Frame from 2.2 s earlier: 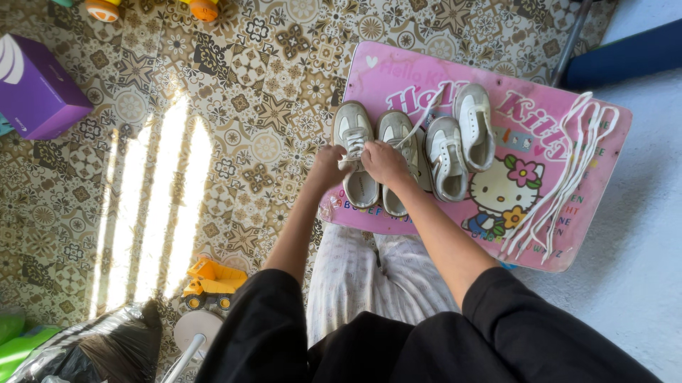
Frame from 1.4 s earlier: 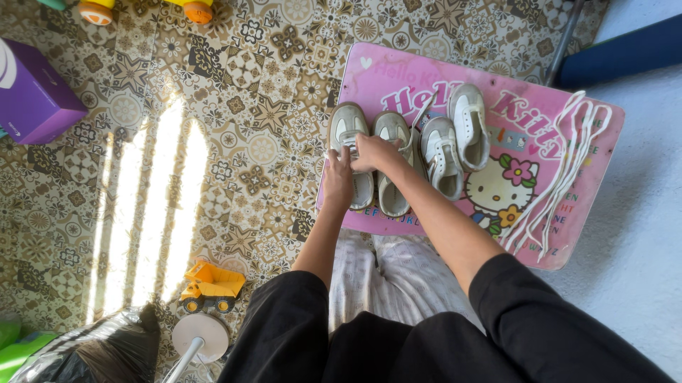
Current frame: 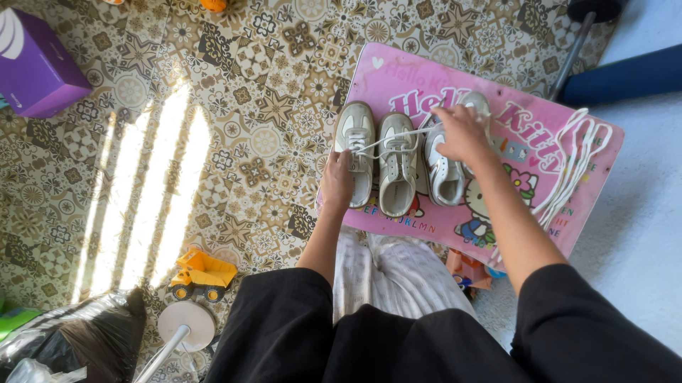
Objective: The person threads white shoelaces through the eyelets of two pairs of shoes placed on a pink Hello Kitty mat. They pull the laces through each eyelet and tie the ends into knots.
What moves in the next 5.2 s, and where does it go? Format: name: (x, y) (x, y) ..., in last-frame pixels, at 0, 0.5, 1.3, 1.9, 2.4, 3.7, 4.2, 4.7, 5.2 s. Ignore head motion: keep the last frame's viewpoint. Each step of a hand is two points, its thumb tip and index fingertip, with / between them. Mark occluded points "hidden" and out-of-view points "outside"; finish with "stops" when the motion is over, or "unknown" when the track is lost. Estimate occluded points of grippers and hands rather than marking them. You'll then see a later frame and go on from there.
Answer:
white shoelace: (394, 138) (390, 127) (357, 150) (358, 151) (382, 145) (384, 152) (355, 154) (362, 150) (365, 145)
left hand: (343, 166)/(347, 152) (347, 170)/(344, 158) (342, 167)/(341, 166) (341, 171)/(341, 164) (339, 168)/(342, 167) (345, 176)/(338, 164) (344, 173)/(342, 158) (342, 172)/(343, 165) (341, 171)/(345, 165)
right hand: (438, 140)/(428, 107) (359, 160)/(353, 154) (348, 159)/(352, 162) (363, 142)/(348, 150) (412, 124)/(406, 137) (399, 110)/(399, 98) (357, 155)/(363, 152) (380, 150)/(376, 141) (375, 123)/(383, 136)

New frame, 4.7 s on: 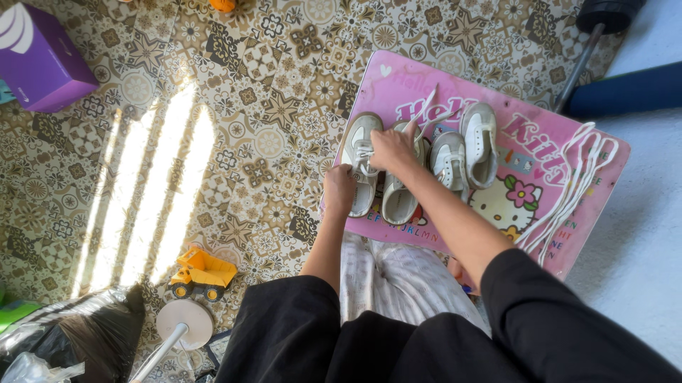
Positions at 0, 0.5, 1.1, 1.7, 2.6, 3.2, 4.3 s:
beige sneaker: (361, 163) (361, 164) (362, 164) (362, 166) (362, 164) (365, 159) (362, 181)
white shoelace: (370, 155) (373, 151) (389, 136) (407, 137) (390, 135) (382, 136) (372, 140)
left hand: (349, 176)/(351, 170) (349, 176)/(352, 170) (349, 178)/(352, 171) (349, 177)/(352, 170) (354, 180)/(356, 176) (352, 170)/(354, 161) (359, 162)/(360, 152)
right hand: (388, 156)/(384, 147) (384, 130)/(392, 143) (416, 100)/(426, 116) (438, 127)/(438, 114) (360, 159)/(367, 164) (393, 117)/(382, 124) (360, 163)/(350, 140)

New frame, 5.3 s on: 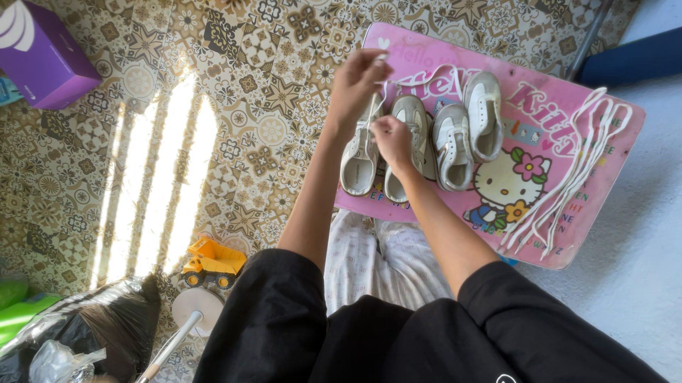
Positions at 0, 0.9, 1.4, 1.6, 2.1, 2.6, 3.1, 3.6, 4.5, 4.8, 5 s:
beige sneaker: (360, 152) (361, 132) (360, 135) (361, 134) (362, 134) (360, 135) (362, 145) (359, 146) (363, 149) (365, 151) (356, 143)
white shoelace: (375, 106) (363, 117) (374, 120) (386, 129) (400, 137) (411, 121) (390, 108) (388, 116) (384, 120) (366, 136) (361, 130)
left hand: (380, 62)/(386, 55) (370, 147)/(367, 151) (369, 148)/(365, 151) (370, 148)/(365, 151) (371, 149)/(366, 149) (369, 149)/(365, 148) (351, 160)/(354, 138) (352, 152)/(349, 136) (351, 151)/(349, 140) (346, 159)/(345, 141) (341, 151)/(339, 138)
right hand: (373, 123)/(372, 123) (361, 128)/(371, 133) (392, 112)/(396, 122) (414, 140)/(426, 139) (438, 144)/(447, 142) (466, 125)/(462, 120) (365, 133)/(358, 127) (358, 132)/(364, 134) (357, 142)/(357, 145) (358, 138)/(358, 151) (367, 124)/(359, 135)

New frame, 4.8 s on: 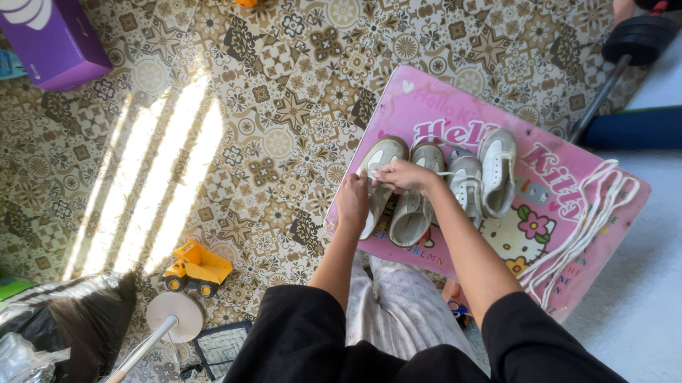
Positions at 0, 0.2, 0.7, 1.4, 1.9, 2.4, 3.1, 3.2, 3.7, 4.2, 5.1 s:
white shoelace: (384, 171) (381, 166) (386, 174) (402, 163) (452, 155) (404, 163) (382, 169) (381, 168) (387, 156) (438, 112) (401, 132)
left hand: (359, 189)/(361, 171) (356, 181)/(355, 167) (362, 180)/(360, 173) (359, 183)/(358, 173) (360, 184)/(357, 174) (379, 194)/(374, 183) (361, 195)/(338, 172) (373, 195)/(357, 166) (369, 192)/(364, 162) (376, 191)/(369, 153) (404, 152)/(395, 139)
right hand: (375, 172)/(373, 184) (387, 162)/(378, 171) (408, 162)/(396, 176) (424, 158)/(418, 167) (517, 111)/(505, 124) (427, 159)/(421, 150) (386, 176)/(389, 171) (385, 176)/(388, 174) (384, 162)/(383, 168) (473, 73)/(469, 81) (387, 165)/(382, 165)

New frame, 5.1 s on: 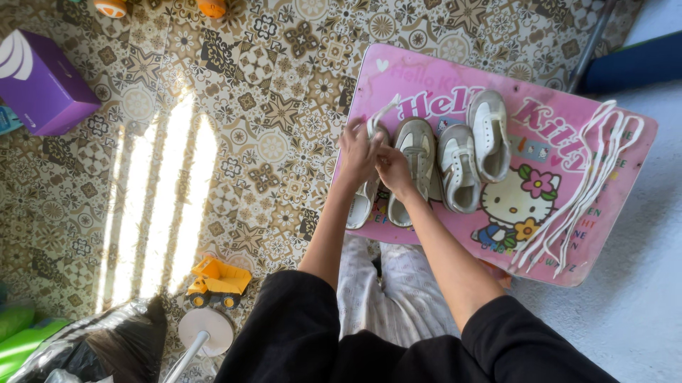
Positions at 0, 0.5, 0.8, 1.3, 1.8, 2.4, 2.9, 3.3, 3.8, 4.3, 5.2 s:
beige sneaker: (364, 183) (365, 169) (365, 173) (364, 173) (360, 157) (360, 157) (360, 157) (360, 157) (360, 157) (359, 150) (379, 125)
beige sneaker: (412, 168) (412, 168) (412, 168) (412, 168) (412, 168) (412, 168) (412, 168) (412, 168) (412, 168) (398, 155) (414, 146)
small white sneaker: (459, 168) (459, 168) (459, 168) (459, 168) (459, 168) (459, 168) (459, 168) (459, 168) (457, 148) (474, 137) (468, 149)
small white sneaker: (489, 135) (489, 135) (489, 135) (489, 135) (489, 135) (489, 135) (489, 135) (489, 135) (496, 122) (497, 143) (491, 167)
white shoelace: (377, 119) (403, 89) (389, 88) (375, 94) (416, 112) (550, 172) (540, 175) (539, 160) (531, 160) stops
left hand: (385, 139)/(375, 127) (375, 180)/(346, 147) (372, 144)/(372, 149) (370, 128)/(369, 134) (428, 157)/(422, 167) (482, 238)/(481, 238) (498, 249)/(493, 250) (521, 239)/(501, 227) (447, 188)/(433, 171) (392, 196)/(364, 190) (395, 153)/(388, 131)
right hand: (371, 155)/(367, 156) (414, 61)/(403, 71) (402, 99)/(416, 80) (364, 149)/(363, 144) (458, 129)/(405, 135) (617, 113)/(598, 121) (603, 109)/(588, 112) (592, 99)/(615, 82) (507, 162)/(509, 159) (471, 181)/(478, 162) (458, 195)/(465, 186)

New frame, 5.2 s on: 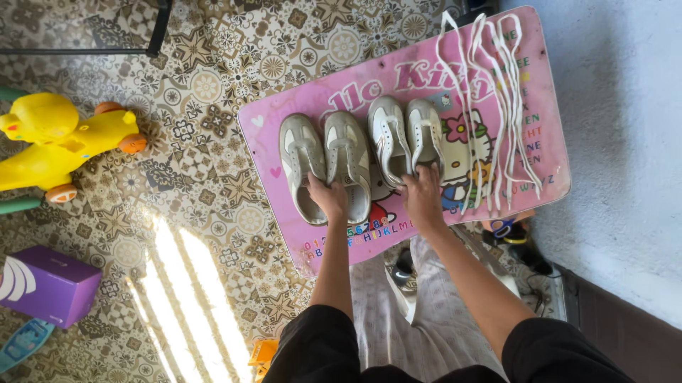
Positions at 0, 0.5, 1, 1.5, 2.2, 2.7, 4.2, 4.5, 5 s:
small white sneaker: (424, 140) (422, 140) (414, 137) (410, 149) (410, 149) (410, 149) (422, 134) (426, 141) (428, 151)
white shoelace: (517, 106) (517, 106) (517, 106) (517, 106) (530, 109) (564, 110) (509, 177) (515, 173) (509, 147)
left hand: (331, 183)/(314, 168) (337, 185)/(322, 175) (345, 199)/(307, 195) (487, 202)/(476, 170) (526, 185)/(540, 164) (596, 158)/(620, 130) (453, 167)/(447, 151) (455, 155)/(441, 134) (442, 147)/(433, 134)
right hand: (403, 187)/(404, 176) (412, 192)/(408, 183) (403, 195)/(404, 167) (491, 178)/(491, 171) (533, 169)/(540, 169) (601, 150)/(597, 143) (508, 129)/(503, 129) (461, 142)/(461, 137) (446, 139)/(448, 132)

